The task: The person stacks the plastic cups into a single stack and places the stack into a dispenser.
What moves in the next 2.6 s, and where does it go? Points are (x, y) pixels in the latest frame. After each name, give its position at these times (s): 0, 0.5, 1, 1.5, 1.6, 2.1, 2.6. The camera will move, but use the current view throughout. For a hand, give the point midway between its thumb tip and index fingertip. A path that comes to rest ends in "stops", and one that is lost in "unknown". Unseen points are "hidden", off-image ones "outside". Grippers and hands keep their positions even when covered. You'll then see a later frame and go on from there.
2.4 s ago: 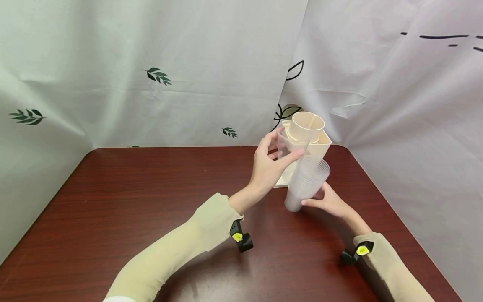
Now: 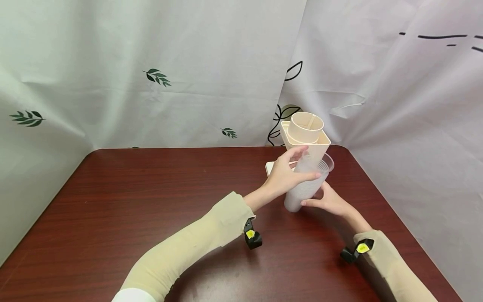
clear plastic cup: (314, 171) (312, 175) (311, 176) (311, 174) (311, 173) (319, 154) (332, 122)
stack of translucent plastic cups: (304, 186) (305, 185) (305, 185) (305, 183) (305, 182) (313, 168) (325, 139)
left hand: (312, 160) (310, 162) (304, 166) (294, 186) (294, 186) (299, 172) (307, 145)
right hand: (299, 193) (299, 193) (300, 190) (306, 185) (306, 185) (313, 173) (324, 146)

